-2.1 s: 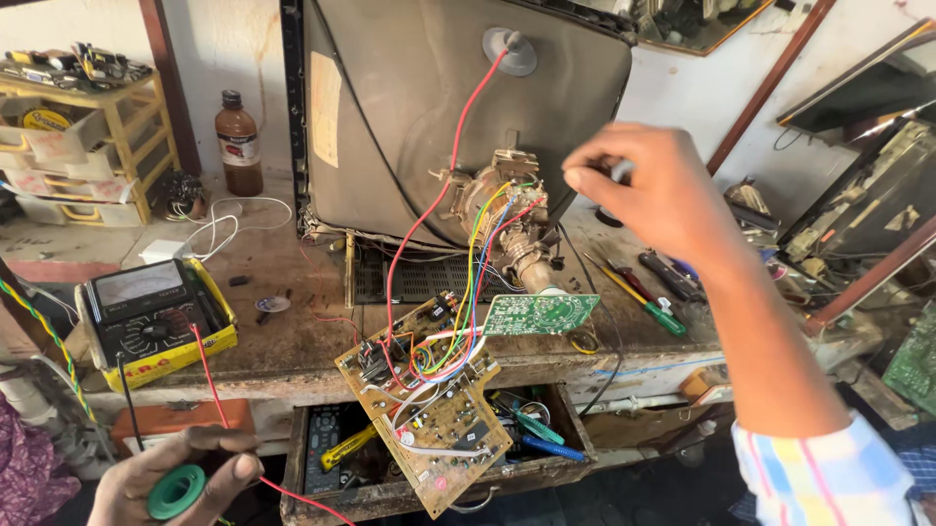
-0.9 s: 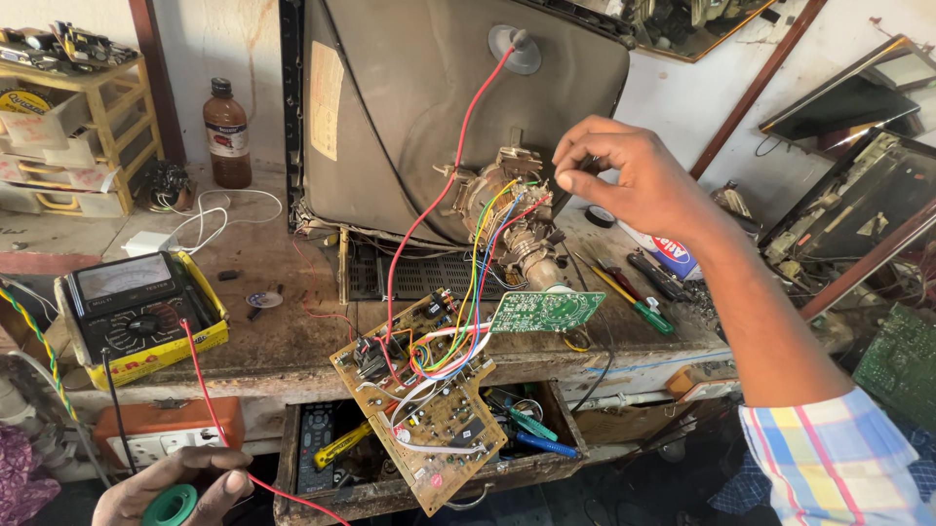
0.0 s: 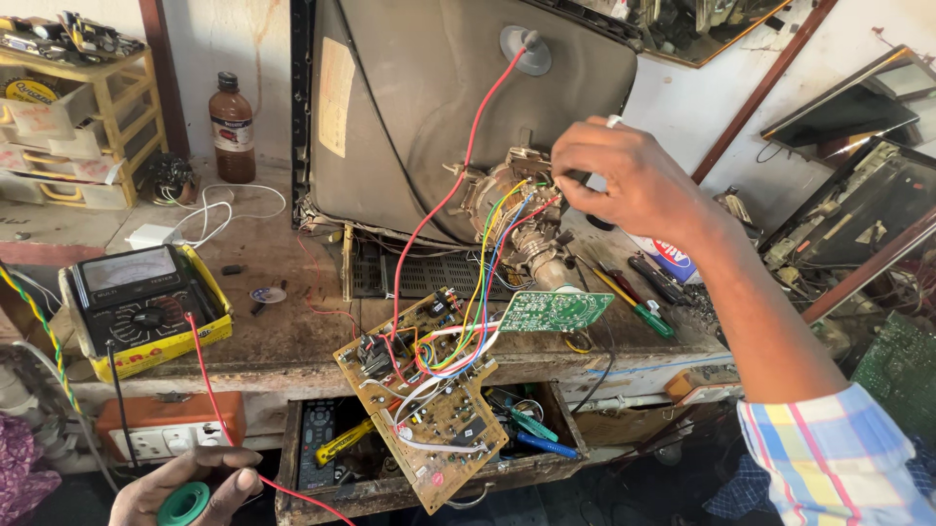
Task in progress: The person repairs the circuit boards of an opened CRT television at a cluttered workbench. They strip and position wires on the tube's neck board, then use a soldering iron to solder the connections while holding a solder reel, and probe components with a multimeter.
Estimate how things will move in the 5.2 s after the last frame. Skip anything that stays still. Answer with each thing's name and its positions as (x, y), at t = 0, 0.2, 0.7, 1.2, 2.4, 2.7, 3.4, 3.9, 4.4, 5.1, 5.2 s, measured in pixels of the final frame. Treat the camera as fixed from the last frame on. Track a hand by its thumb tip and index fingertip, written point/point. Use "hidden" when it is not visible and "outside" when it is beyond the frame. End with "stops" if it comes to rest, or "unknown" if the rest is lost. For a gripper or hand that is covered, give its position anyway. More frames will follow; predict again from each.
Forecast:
green solder reel: (183, 504) (176, 506) (184, 503) (182, 504) (197, 503) (201, 503) (200, 506) (242, 497) (397, 525) (645, 362) (632, 325)
thin black wire: (588, 288) (582, 288) (584, 289) (583, 290) (586, 294) (583, 294) (579, 294) (590, 287) (628, 330) (671, 341) (666, 333)
left hand: (235, 455)/(242, 442) (236, 463)/(241, 447) (246, 463)/(249, 446) (232, 456)/(243, 441) (261, 465)/(258, 450) (268, 462)/(263, 451) (262, 459)/(265, 447) (308, 465)/(299, 455) outside/(449, 516) (660, 330)/(658, 322) (626, 282)/(633, 277)
right hand: (563, 186)/(564, 173) (565, 186)/(566, 178) (561, 191)/(557, 192) (559, 189)/(552, 184) (564, 173)/(553, 180) (556, 193)/(557, 169) (561, 201)/(577, 176) (575, 208)/(586, 182) (625, 223)/(632, 213) (623, 239)/(634, 203) (629, 245)/(646, 219)

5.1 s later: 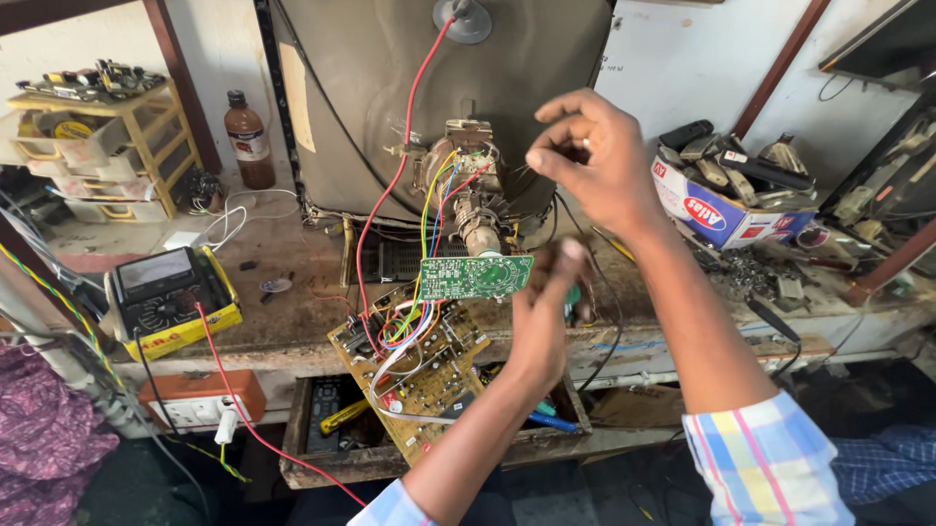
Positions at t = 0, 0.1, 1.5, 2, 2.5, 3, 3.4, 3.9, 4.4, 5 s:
green solder reel: (572, 297) (557, 258) (535, 215) (535, 211) (533, 213) (529, 213) (531, 210) (527, 206) (528, 208) (515, 197)
thin black wire: (600, 272) (595, 264) (564, 260) (561, 261) (562, 268) (559, 265) (561, 273) (559, 273) (558, 285) (553, 281)
left hand: (582, 259)/(590, 253) (541, 209)/(558, 207) (509, 149)/(510, 163) (511, 153)/(523, 169) (509, 156)/(518, 170) (510, 156)/(513, 168) (505, 152)/(518, 166) (501, 151)/(507, 161) (497, 151)/(509, 167) (481, 153)/(490, 143)
right hand: (531, 162)/(542, 120) (544, 169)/(562, 137) (580, 139)/(583, 129) (540, 173)/(543, 165) (583, 138)/(586, 136) (533, 173)/(537, 164) (578, 131)/(583, 128) (532, 173)/(528, 160) (550, 131)/(552, 126) (507, 163)/(510, 152)

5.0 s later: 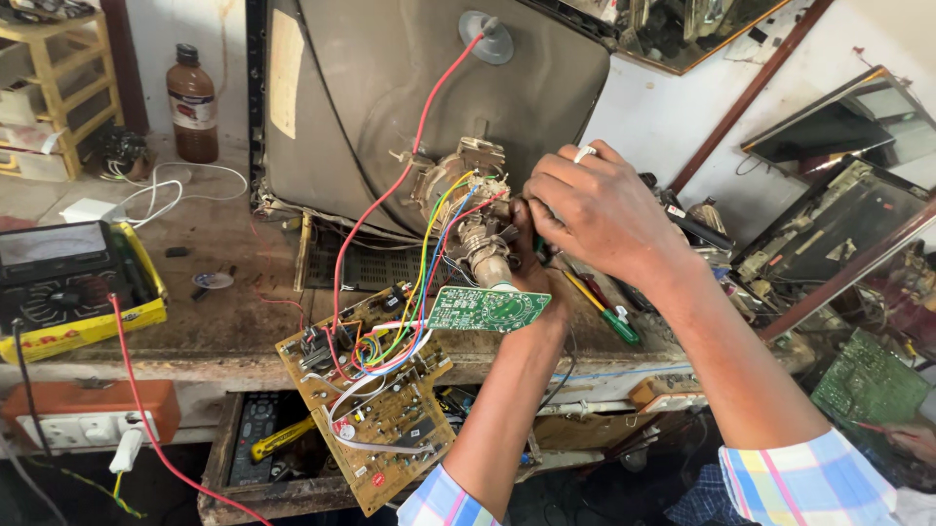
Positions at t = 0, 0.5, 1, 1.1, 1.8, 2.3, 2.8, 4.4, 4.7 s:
green solder reel: (538, 244) (534, 249) (530, 252) (530, 253) (524, 257) (524, 261) hidden hidden (520, 270)
thin black wire: (570, 336) (570, 331) (565, 330) (565, 330) (562, 322) (563, 327) (559, 317) (567, 325) (560, 295)
left hand: (512, 194)/(519, 184) (513, 195)/(508, 193) (510, 196)/(502, 197) (509, 193)/(503, 195) (510, 192)/(505, 197) (513, 201)/(507, 199) (538, 225)/(525, 227) (532, 226)/(532, 233) (520, 218)/(524, 233)
right hand: (537, 210)/(544, 199) (601, 163)/(610, 158) (539, 214)/(539, 203) (545, 211)/(546, 203) (556, 196)/(543, 193) (556, 228)/(553, 209) (570, 231)/(571, 225) (557, 249)/(573, 246) (646, 229)/(641, 232)

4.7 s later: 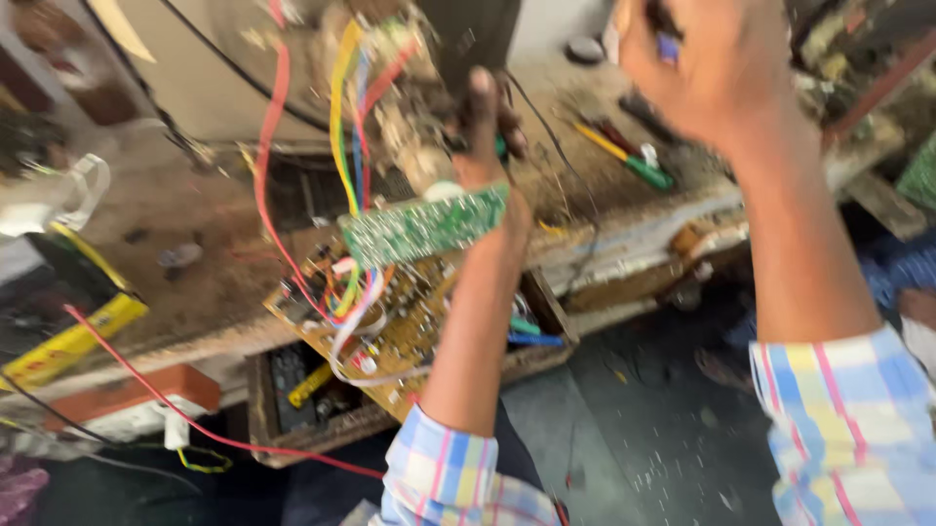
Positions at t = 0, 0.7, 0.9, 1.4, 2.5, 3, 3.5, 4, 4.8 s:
green solder reel: (499, 145) (506, 153) (506, 151) (504, 151) (494, 149) (530, 220) hidden hidden hidden
thin black wire: (563, 156) (595, 205) (594, 202) (583, 175) (581, 183) (604, 187) (604, 187) (604, 187) (610, 146)
left hand: (476, 77)/(494, 94) (494, 86)/(505, 111) (496, 83)/(491, 107) (493, 75)/(514, 88) (481, 77)/(503, 90) (554, 220)/(533, 167) (500, 225)/(489, 179) (541, 208)/(506, 171) (511, 26)/(545, 6)
right hand: (644, 38)/(639, 44) (523, 86)/(510, 50) (527, 80)/(529, 57) (547, 79)/(556, 26) (649, 119)/(652, 113) (603, 305)/(602, 282) (569, 310)/(565, 275) (584, 302)/(571, 276) (771, 132)/(797, 117)

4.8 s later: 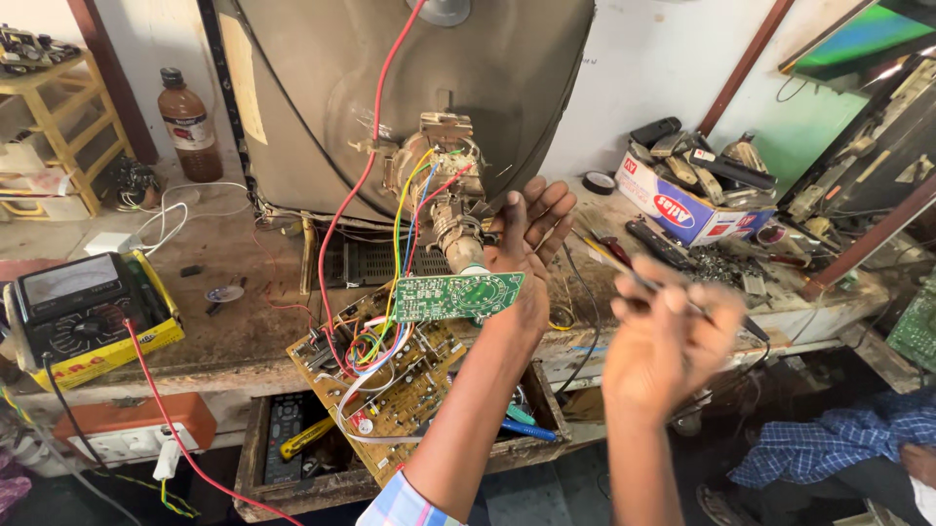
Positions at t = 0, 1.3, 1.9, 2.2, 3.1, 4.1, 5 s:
thin black wire: (582, 281) (530, 335) (528, 333) hidden hidden hidden (575, 310)
slim metal blade tool: (665, 294) (535, 231) (535, 232) (531, 231) (534, 227) (534, 224) (572, 172)
left hand: (512, 198)/(540, 185) (498, 204)/(528, 194) (499, 198)/(531, 188) (501, 198)/(531, 187) (501, 193)/(531, 183) (500, 194)/(531, 184) (504, 203)/(518, 201)
right hand: (673, 295)/(694, 288) (543, 252)/(548, 230) (541, 247)/(548, 231) (538, 242)/(545, 231) (540, 237)/(544, 225) (542, 237)/(547, 225) (533, 208)/(526, 181)

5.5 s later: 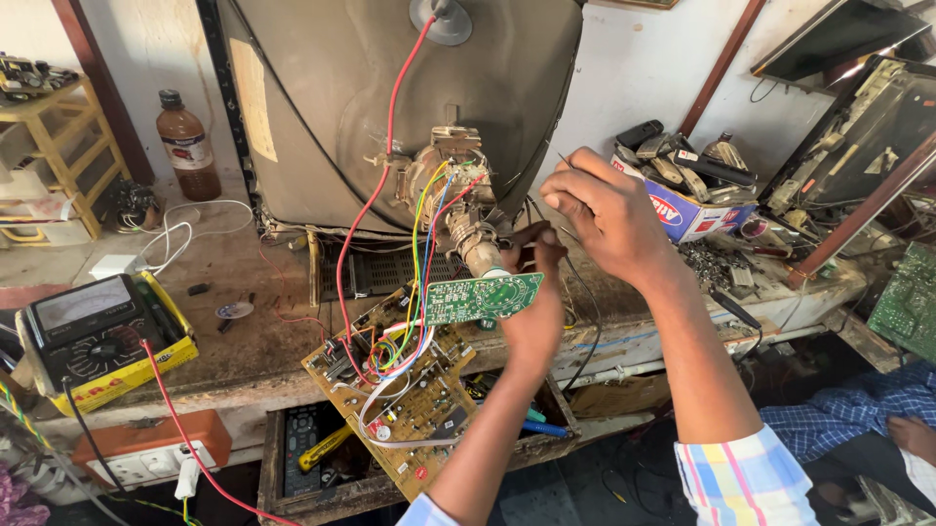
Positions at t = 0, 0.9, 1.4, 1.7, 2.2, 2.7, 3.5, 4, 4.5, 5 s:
thin black wire: (585, 285) (584, 279) (599, 324) (599, 329) (599, 327) (597, 312) (597, 328) (598, 328) (597, 325) (596, 303)
slim metal blade tool: (567, 165) (581, 169) (567, 220) (551, 218) (548, 215) (562, 208) (543, 213) (551, 207) (550, 207) (583, 238)
left hand: (546, 236)/(550, 231) (534, 211)/(530, 208) (527, 218)/(520, 203) (529, 217)/(517, 201) (529, 219)/(522, 204) (530, 217)/(526, 205) (530, 218)/(517, 205) (529, 218)/(516, 207) (526, 218)/(511, 217) (530, 225)/(520, 204)
right hand: (550, 197)/(550, 188) (581, 196)/(560, 169) (574, 232)/(568, 213) (570, 236)/(562, 213) (574, 235)/(562, 212) (578, 230)/(566, 207) (572, 233)/(560, 210) (572, 228)/(559, 205) (571, 226)/(562, 204) (590, 241)/(584, 228)

